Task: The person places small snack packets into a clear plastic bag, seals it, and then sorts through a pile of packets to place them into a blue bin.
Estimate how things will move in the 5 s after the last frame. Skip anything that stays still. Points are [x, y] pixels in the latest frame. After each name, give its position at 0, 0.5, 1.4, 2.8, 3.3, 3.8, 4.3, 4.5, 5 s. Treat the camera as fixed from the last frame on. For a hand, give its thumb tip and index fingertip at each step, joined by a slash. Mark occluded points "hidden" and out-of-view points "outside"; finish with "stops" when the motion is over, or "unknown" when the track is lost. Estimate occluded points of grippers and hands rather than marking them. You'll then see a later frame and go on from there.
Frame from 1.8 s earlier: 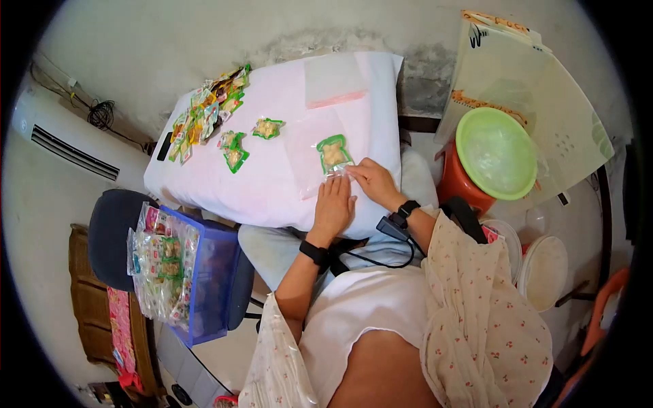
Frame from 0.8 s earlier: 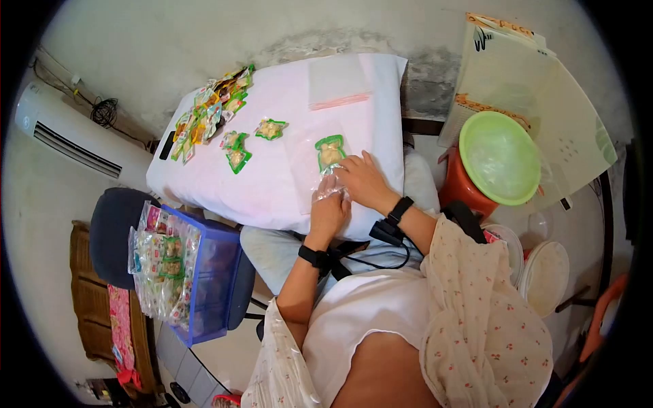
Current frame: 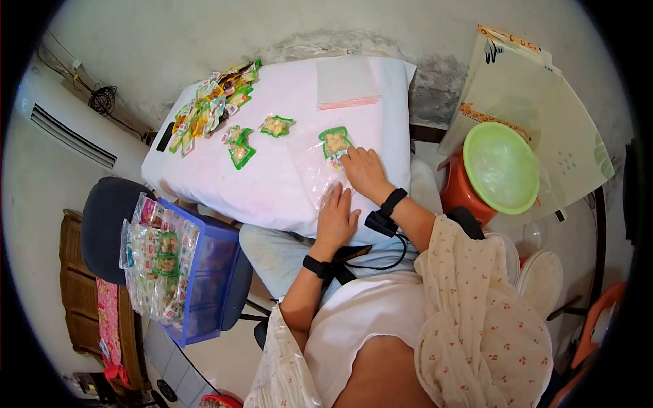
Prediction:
green-edged snack packet: [276, 125] [276, 125] [279, 123] [387, 204] [349, 204] [326, 178] [312, 162] [306, 158] [307, 155]
left hand: [357, 210]/[347, 188] [356, 207]/[348, 184] [286, 148]/[283, 132] [327, 215]/[319, 198] [325, 202]/[326, 195] [332, 207]/[333, 198] [331, 203]/[331, 193] [331, 201]/[329, 191] [290, 181]/[284, 172]
right hand: [349, 165]/[347, 162] [348, 154]/[348, 154] [361, 188]/[351, 181] [398, 196]/[388, 192] [360, 209]/[354, 196] [336, 184]/[334, 170] [335, 171]/[328, 165] [326, 170]/[320, 161] [335, 183]/[326, 177]

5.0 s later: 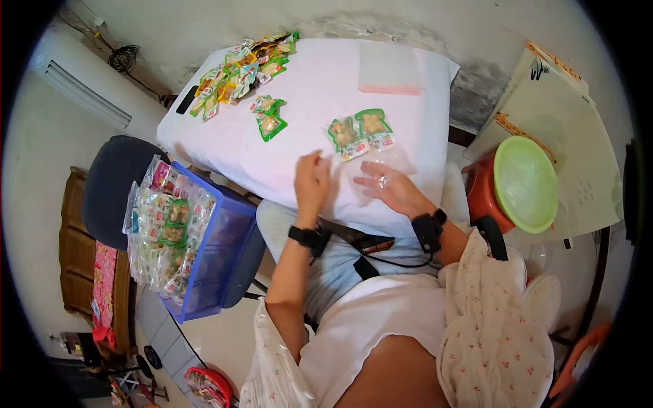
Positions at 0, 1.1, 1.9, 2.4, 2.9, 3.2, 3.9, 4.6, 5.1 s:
clear zip bag: [369, 155] [372, 159] [377, 157] [377, 150] [379, 150] [372, 144] [373, 142] [375, 141] [379, 145]
green-edged snack packet: [270, 125] [321, 171] [410, 204] [395, 201] [379, 171] [369, 142] [369, 131] [373, 123] [373, 123]
green-edged snack packet: [265, 105] [265, 105] [265, 105] [265, 105] [265, 105] [265, 105] [265, 105] [270, 99] [275, 124]
left hand: [326, 162]/[320, 150] [295, 172]/[304, 169] [366, 189]/[369, 175] [368, 177]/[370, 173] [368, 177]/[370, 173] [366, 177]/[370, 172] [370, 173]/[372, 168] [284, 111]/[275, 97] [274, 130]/[266, 122]
right hand: [373, 171]/[362, 163] [396, 186]/[390, 167] [425, 211]/[418, 206] [409, 204]/[402, 200] [393, 185]/[387, 175] [381, 159]/[379, 141] [386, 147]/[387, 129] [406, 169]/[397, 173] [417, 171]/[407, 171]

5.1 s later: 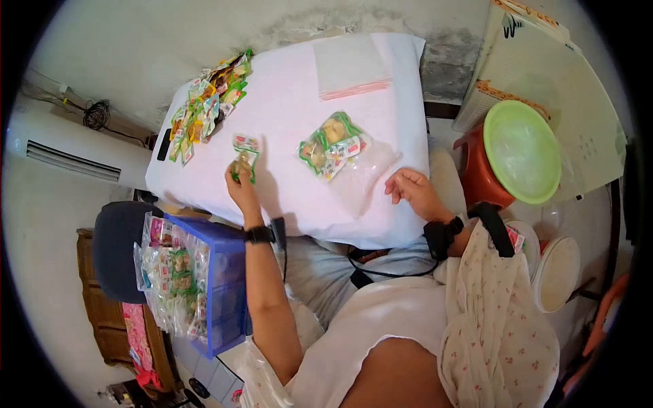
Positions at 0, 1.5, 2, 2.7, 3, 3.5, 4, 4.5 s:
clear zip bag: [349, 160] [342, 158] [337, 153] [341, 160] [337, 161] [339, 169] [368, 181] [371, 184]
green-edged snack packet: [244, 159] [347, 177] [330, 158] [332, 175] [330, 181] hidden hidden hidden
left hand: [244, 166]/[235, 159] [346, 194]/[344, 190] [351, 194]/[349, 189] [355, 209]/[349, 193] [329, 208]/[328, 194] [250, 154]/[255, 151] [332, 187]/[327, 164] [324, 177]/[319, 168]
right hand: [395, 178]/[385, 180] [362, 169]/[353, 153] [342, 154]/[337, 139] [389, 175]/[378, 161] [388, 164]/[380, 158] [356, 106]/[355, 106] [375, 125]/[373, 128] [390, 136]/[388, 138]

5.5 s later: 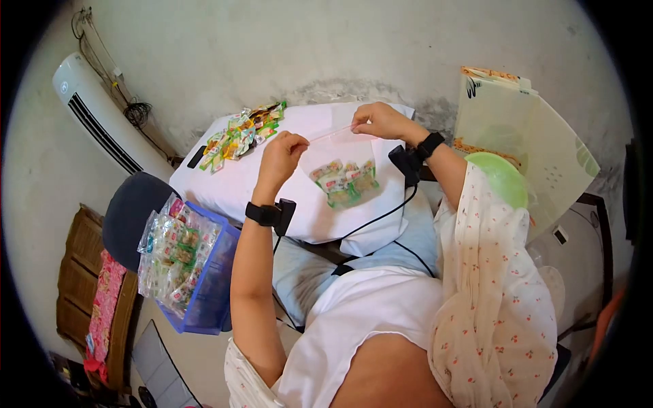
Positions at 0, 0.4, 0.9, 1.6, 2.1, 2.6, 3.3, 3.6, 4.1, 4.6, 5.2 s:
clear zip bag: [343, 167] [336, 174] [334, 180] [332, 181] [333, 180] [332, 178] [333, 178] [333, 178] [333, 178] [343, 178] [344, 180]
left hand: [303, 148]/[306, 145] [304, 167]/[307, 163] [297, 172]/[296, 169] [294, 171]/[295, 170] [293, 170]/[293, 170] [292, 169]/[293, 171] [292, 170]/[293, 171] [292, 170]/[293, 171] [292, 170]/[293, 171] [331, 159]/[326, 150] [342, 150]/[338, 150]
right hand: [357, 131]/[356, 128] [361, 151]/[361, 148] [358, 145]/[359, 146] [358, 146]/[359, 147] [358, 146]/[359, 146] [363, 144]/[360, 140] [362, 145]/[362, 146] [363, 145]/[362, 146] [364, 145]/[363, 147] [358, 144]/[359, 146] [358, 147]/[356, 144]

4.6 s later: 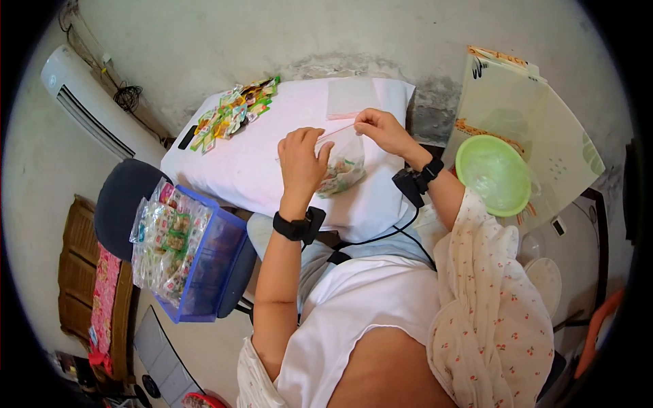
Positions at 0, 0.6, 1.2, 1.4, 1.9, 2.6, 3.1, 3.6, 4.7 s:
clear zip bag: [339, 161] [348, 161] [345, 161] [345, 164] [335, 163] [322, 168] [315, 167] [316, 141] [297, 166]
left hand: [326, 141]/[321, 131] [338, 130]/[334, 130] [342, 134]/[338, 133] [342, 134]/[339, 134] [314, 145]/[312, 146] [299, 156]/[294, 156] [279, 156]/[278, 156] [279, 134]/[283, 137] [304, 166]/[306, 154]

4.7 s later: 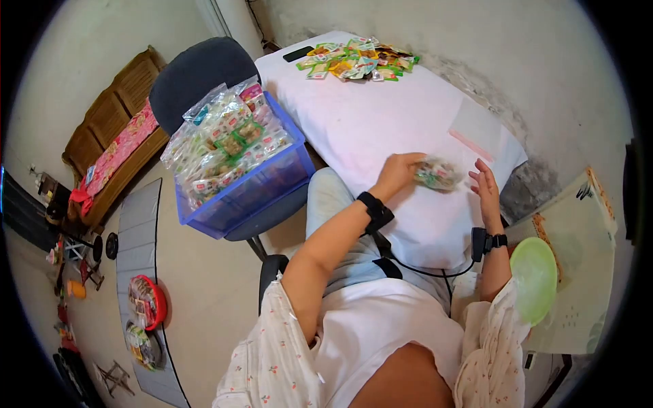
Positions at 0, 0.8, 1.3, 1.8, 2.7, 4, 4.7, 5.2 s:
clear zip bag: [437, 173] [213, 128] [213, 128] [222, 122] stops
green packet with pale snack: [386, 73] [386, 73] [386, 73] [386, 73] [386, 73] [386, 73] [402, 61] [413, 62]
left hand: [414, 164]/[424, 155] [224, 126]/[225, 125] [226, 140]/[218, 131] [239, 146]/[238, 130] [398, 186]/[401, 177] [394, 80]/[398, 81] [357, 70]/[363, 72] [359, 71]/[365, 73]
right hand: [481, 170]/[476, 160] [461, 165]/[448, 164] [456, 169]/[444, 169] [457, 180]/[447, 180] [293, 302]/[271, 289] [465, 148]/[468, 143] [407, 78]/[408, 73] [419, 72]/[418, 67]

